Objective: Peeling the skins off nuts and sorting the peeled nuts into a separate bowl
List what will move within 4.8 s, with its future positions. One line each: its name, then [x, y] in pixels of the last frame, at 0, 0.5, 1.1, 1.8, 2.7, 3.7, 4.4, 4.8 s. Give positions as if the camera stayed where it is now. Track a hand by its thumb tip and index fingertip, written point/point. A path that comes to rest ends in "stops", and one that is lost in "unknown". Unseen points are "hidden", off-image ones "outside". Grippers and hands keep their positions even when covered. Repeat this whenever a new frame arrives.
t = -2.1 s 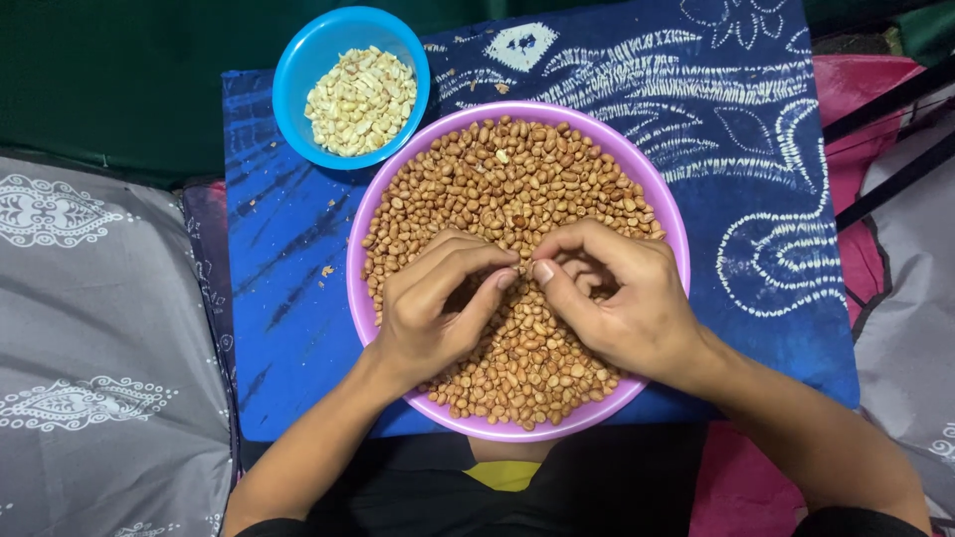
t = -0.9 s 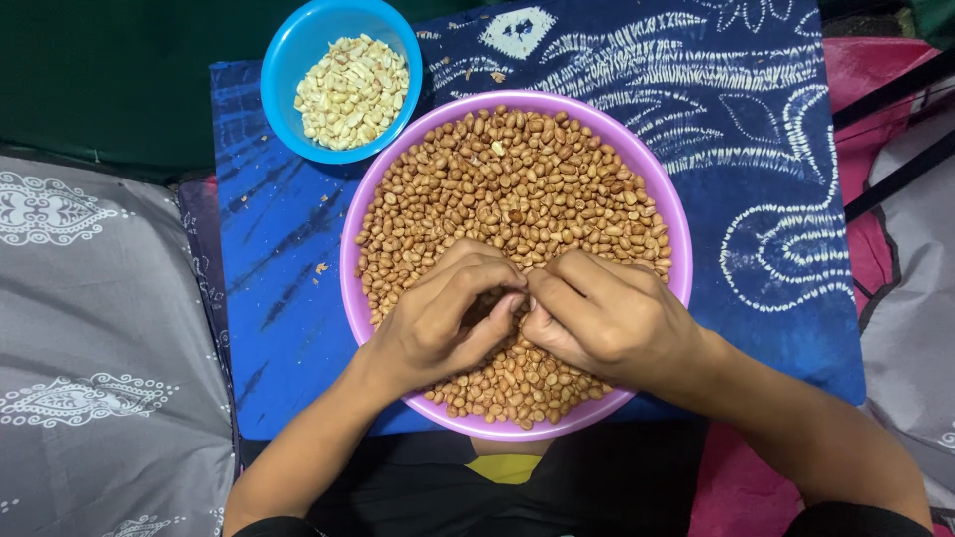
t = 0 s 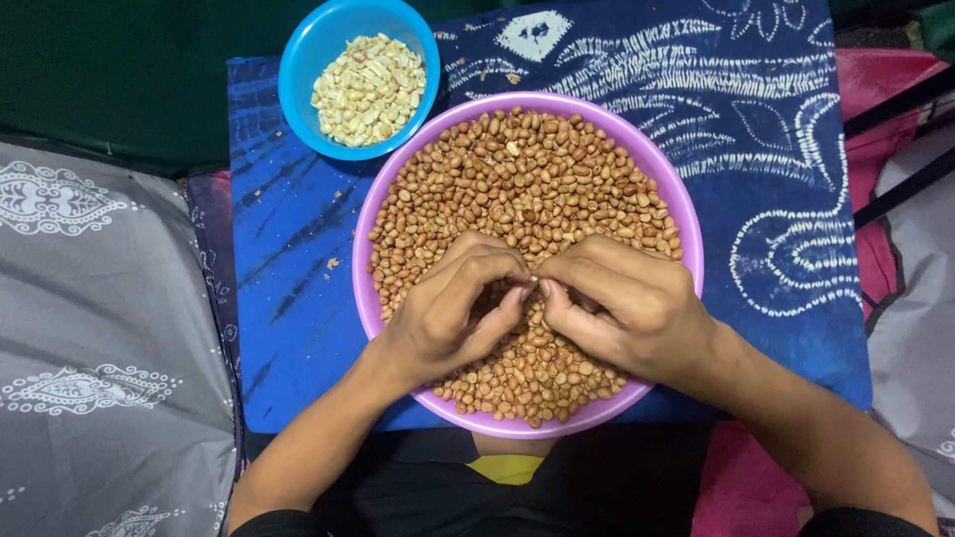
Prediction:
left hand: [521, 286]/[525, 276] [516, 292]/[522, 288] [513, 285]/[524, 280] [508, 270]/[515, 259] [513, 284]/[521, 279] [516, 272]/[513, 271] [534, 286]/[523, 277] [514, 276]/[512, 268]
right hand: [549, 283]/[534, 274] [544, 290]/[545, 277] [548, 285]/[534, 273] [544, 273]/[527, 265] [539, 286]/[520, 282] [542, 277]/[525, 266] [533, 293]/[529, 277] [557, 270]/[535, 251]

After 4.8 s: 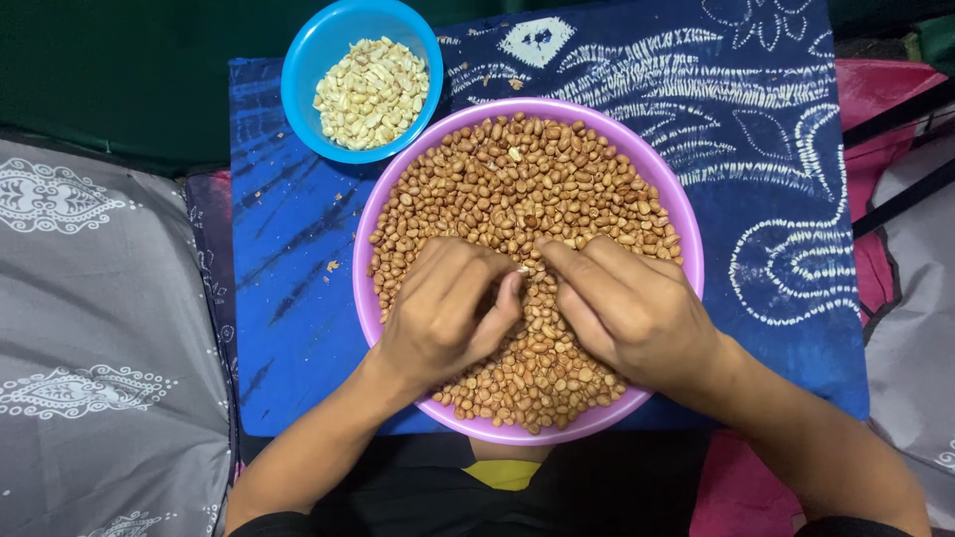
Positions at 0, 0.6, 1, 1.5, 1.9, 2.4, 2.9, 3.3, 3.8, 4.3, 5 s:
left hand: [518, 277]/[516, 269] [525, 284]/[524, 281] [531, 288]/[531, 278] [533, 290]/[537, 283] [533, 290]/[538, 286] [525, 283]/[527, 279] [517, 280]/[523, 279] [522, 287]/[530, 282] [512, 278]/[520, 273] [513, 284]/[521, 279] [486, 301]/[462, 326]
right hand: [561, 272]/[539, 252] [537, 295]/[524, 280] [541, 296]/[532, 277] [543, 298]/[537, 277] [544, 302]/[540, 278] [556, 278]/[529, 271] [550, 282]/[529, 274] [561, 275]/[543, 278] [551, 293]/[539, 266] [549, 286]/[533, 281] [518, 271]/[526, 269]

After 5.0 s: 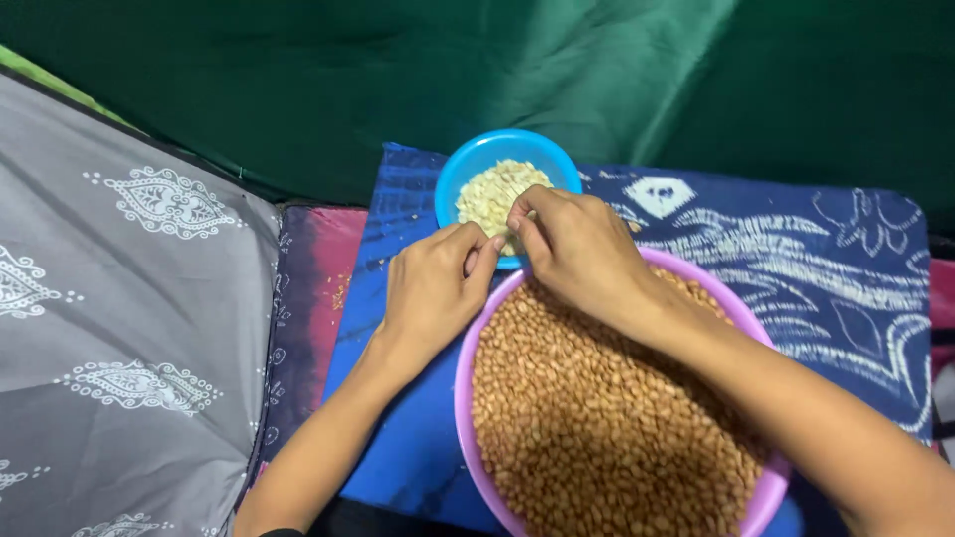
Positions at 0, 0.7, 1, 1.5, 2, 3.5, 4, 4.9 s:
left hand: [495, 245]/[475, 267] [498, 324]/[482, 290] [507, 283]/[487, 255] [509, 278]/[494, 254] [504, 302]/[499, 277] [526, 263]/[534, 252] [535, 260]/[538, 244] [527, 269]/[532, 266]
right hand: [519, 225]/[525, 227] [583, 277]/[567, 263] [599, 260]/[569, 229] [582, 257]/[573, 227] [561, 267]/[558, 251] [571, 261]/[537, 211] [559, 256]/[543, 184] [553, 271]/[577, 212]

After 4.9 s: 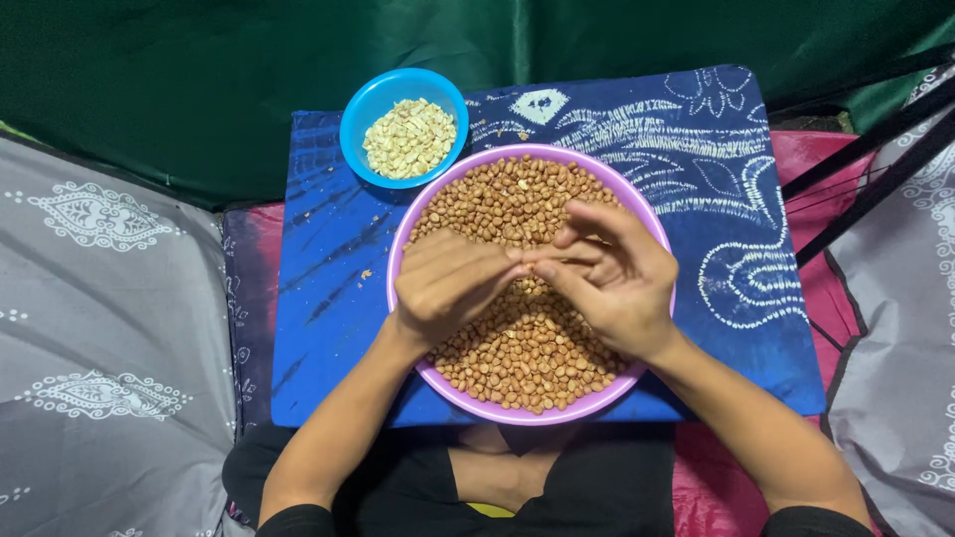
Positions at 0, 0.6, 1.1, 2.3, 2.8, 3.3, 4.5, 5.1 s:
peanut: [527, 264] [534, 277] [536, 281] [536, 277] stops
left hand: [518, 260]/[523, 257] [521, 278]/[527, 270] [522, 282]/[530, 273] [526, 286]/[532, 276] [528, 288]/[538, 280] [526, 279]/[541, 276] [533, 275]/[541, 282] [534, 282]/[541, 285]
right hand: [546, 265]/[569, 202] [545, 278]/[544, 270] [548, 281]/[545, 282] [549, 283]/[541, 277] [556, 282]/[545, 279] [549, 284]/[545, 277] [550, 275]/[551, 279] [552, 274]/[548, 278]

